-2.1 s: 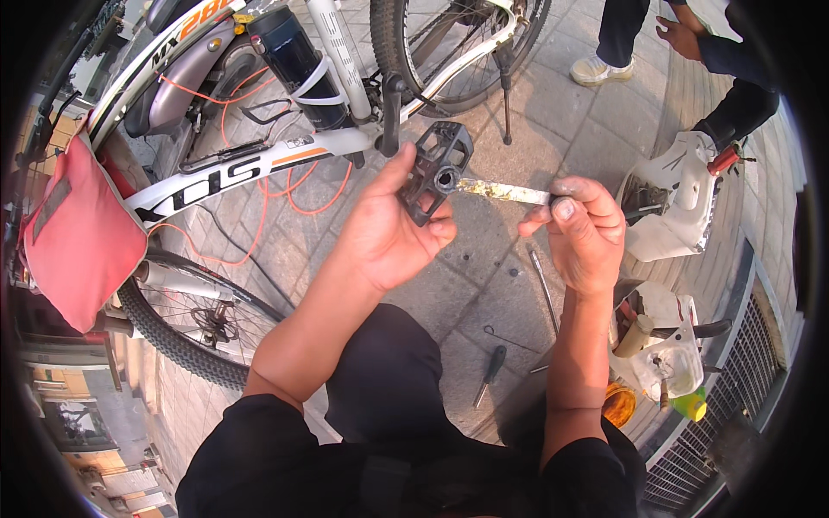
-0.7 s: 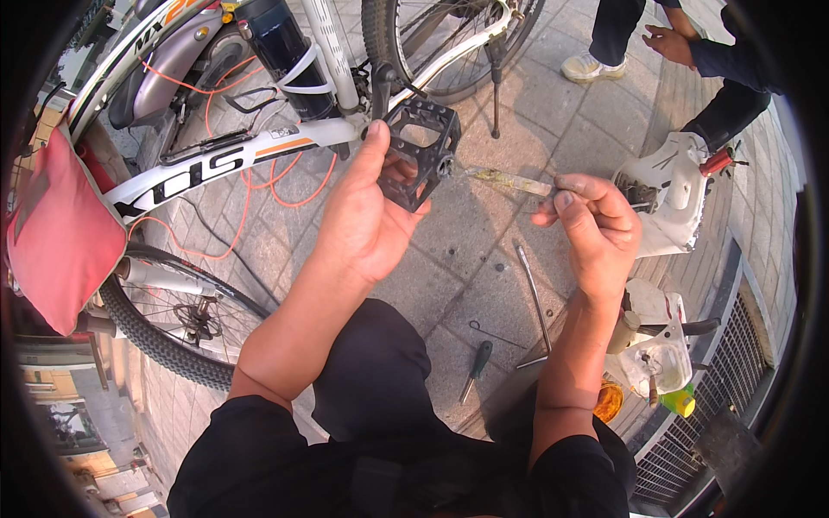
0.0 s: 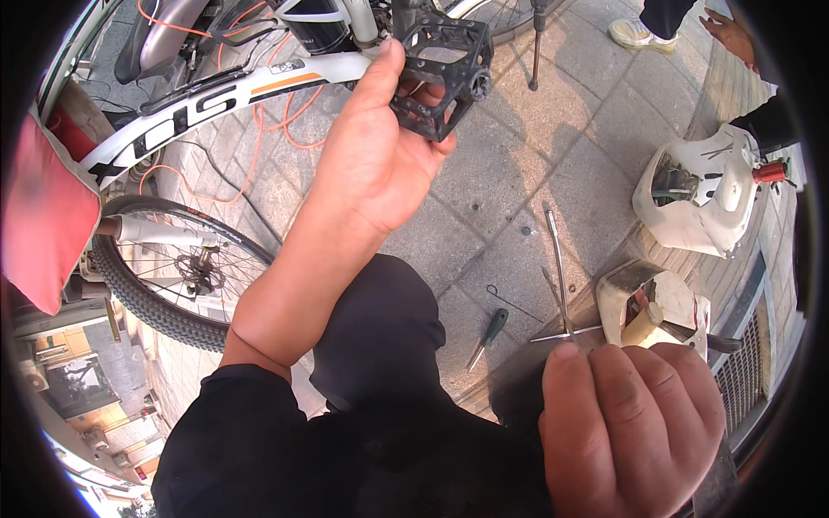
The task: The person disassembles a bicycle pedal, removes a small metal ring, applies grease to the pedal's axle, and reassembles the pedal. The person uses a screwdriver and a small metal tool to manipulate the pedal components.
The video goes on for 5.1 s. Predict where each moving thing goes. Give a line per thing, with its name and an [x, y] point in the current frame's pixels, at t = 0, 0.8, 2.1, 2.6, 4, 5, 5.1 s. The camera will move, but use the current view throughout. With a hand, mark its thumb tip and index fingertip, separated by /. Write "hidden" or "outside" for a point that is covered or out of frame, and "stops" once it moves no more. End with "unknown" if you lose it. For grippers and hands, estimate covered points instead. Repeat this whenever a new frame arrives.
black bicycle pedal: [440, 75] [398, 78] [463, 105] [451, 106] [434, 94] [419, 86] [416, 86]
greasy flat metal tool: [556, 302] [536, 173] [570, 121] [538, 138] [537, 132] [573, 131] [564, 139]
left hand: [386, 47]/[408, 70] [350, 54]/[384, 65] [421, 71]/[430, 85] [412, 67]/[433, 87] [389, 62]/[404, 75] [369, 57]/[389, 76] [363, 56]/[392, 73]
right hand: [550, 338]/[527, 312] [550, 180]/[547, 177] [597, 146]/[585, 136] [583, 153]/[570, 139] [585, 153]/[576, 136] [592, 142]/[584, 136] [583, 153]/[577, 151]

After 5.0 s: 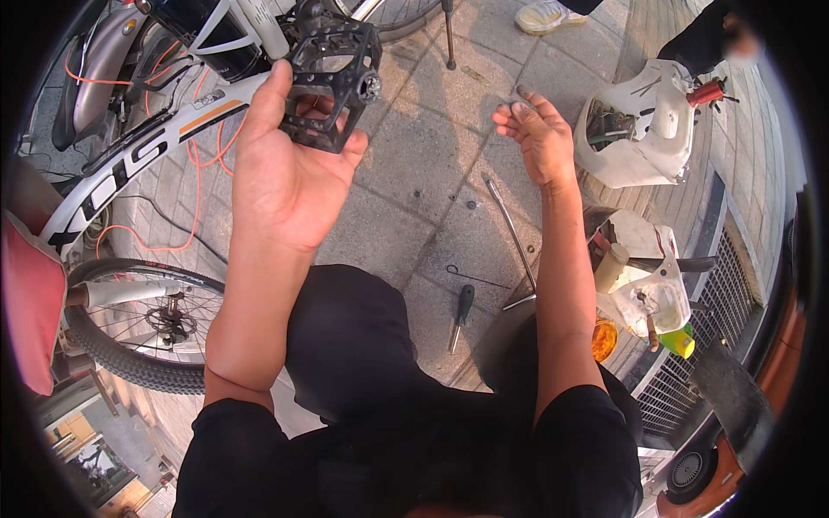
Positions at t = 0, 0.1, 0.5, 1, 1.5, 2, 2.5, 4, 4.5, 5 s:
black bicycle pedal: [332, 83] [328, 84] [324, 83] [327, 83] [355, 79] [352, 77] [341, 77] [323, 75] [299, 87] [289, 84]
greasy flat metal tool: [499, 100] [492, 109] [470, 144] [464, 148] [471, 94] [431, 114] [428, 114] [463, 99] [473, 135] [455, 141]
left hand: [280, 66]/[302, 79] [275, 65]/[304, 76] [273, 66]/[308, 72] [278, 66]/[313, 69] [304, 57]/[328, 67] [292, 54]/[329, 66] [274, 58]/[311, 65] [251, 64]/[289, 62] [240, 65]/[265, 81] [225, 74]/[262, 72]
right hand: [520, 106]/[511, 102] [514, 119]/[507, 118] [486, 148]/[482, 151] [479, 150]/[475, 151] [504, 114]/[497, 112] [483, 125]/[465, 113] [479, 124]/[465, 112] [516, 109]/[506, 103] [491, 141]/[486, 141] [472, 143]/[468, 146]

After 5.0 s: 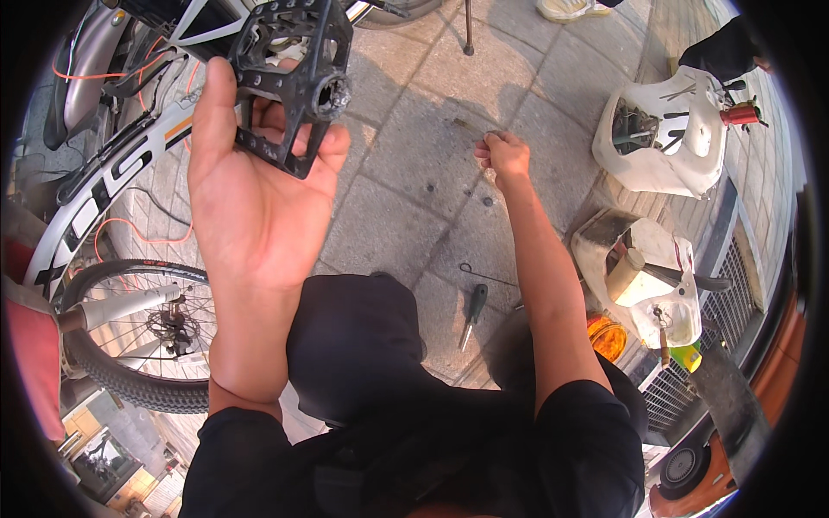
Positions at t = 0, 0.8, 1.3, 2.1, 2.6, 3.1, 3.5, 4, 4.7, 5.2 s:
black bicycle pedal: [293, 83] [343, 68] [372, 65] [353, 64] [330, 68] [326, 68] [328, 68] [331, 68] [334, 68] [321, 64]
greasy flat metal tool: [470, 131] [495, 106] [497, 105] [463, 116] [481, 122] [470, 124] [513, 130] [501, 139] [484, 128] [514, 104]
left hand: [209, 75]/[257, 70] [270, 46]/[311, 58] [288, 40]/[337, 57] [256, 43]/[314, 57] [229, 53]/[295, 52] [217, 62]/[285, 56] [216, 63]/[286, 50] [219, 64]/[286, 48] [218, 64]/[288, 53] [218, 57]/[285, 52]
right hand: [488, 135]/[483, 136] [520, 125]/[518, 135] [537, 131]/[521, 124] [517, 139]/[502, 126] [551, 146]/[537, 135] [547, 147]/[533, 135] [582, 152]/[573, 140] [567, 152]/[560, 147] [565, 153]/[563, 141] [585, 128]/[575, 122]

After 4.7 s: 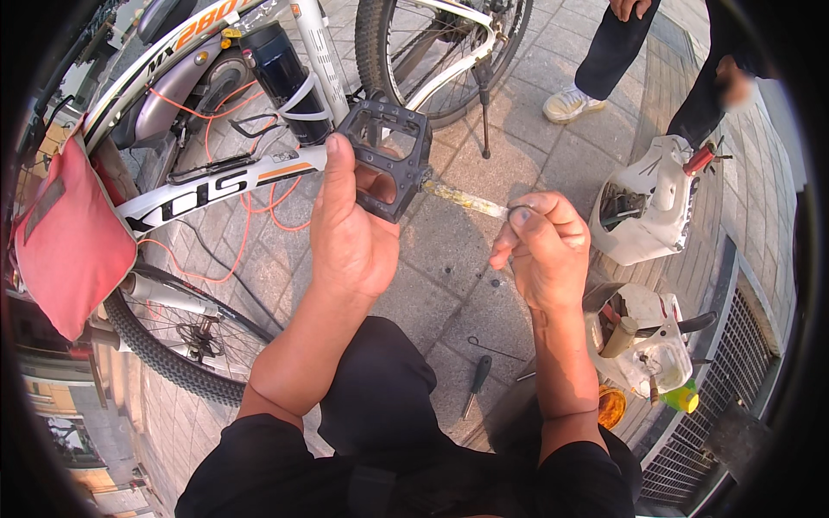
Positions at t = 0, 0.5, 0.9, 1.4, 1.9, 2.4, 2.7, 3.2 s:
black bicycle pedal: [386, 158] [380, 155] [401, 151] [438, 181] [423, 180] [407, 179] [387, 168] [405, 185]
greasy flat metal tool: [469, 201] [492, 187] [520, 182] [503, 236] [485, 237] [488, 237] [496, 201] [494, 190]
left hand: [326, 141]/[363, 146] [327, 137]/[363, 144] [359, 150]/[383, 150] [421, 210]/[408, 184] [404, 211]/[390, 182] [396, 205]/[379, 183] [399, 195]/[369, 189] [415, 209]/[376, 207]
right hand: [522, 213]/[519, 206] [540, 198]/[533, 195] [543, 195]/[538, 195] [518, 240]/[515, 241] [500, 241]/[497, 242] [503, 238]/[498, 239] [516, 215]/[515, 220] [529, 201]/[515, 192]

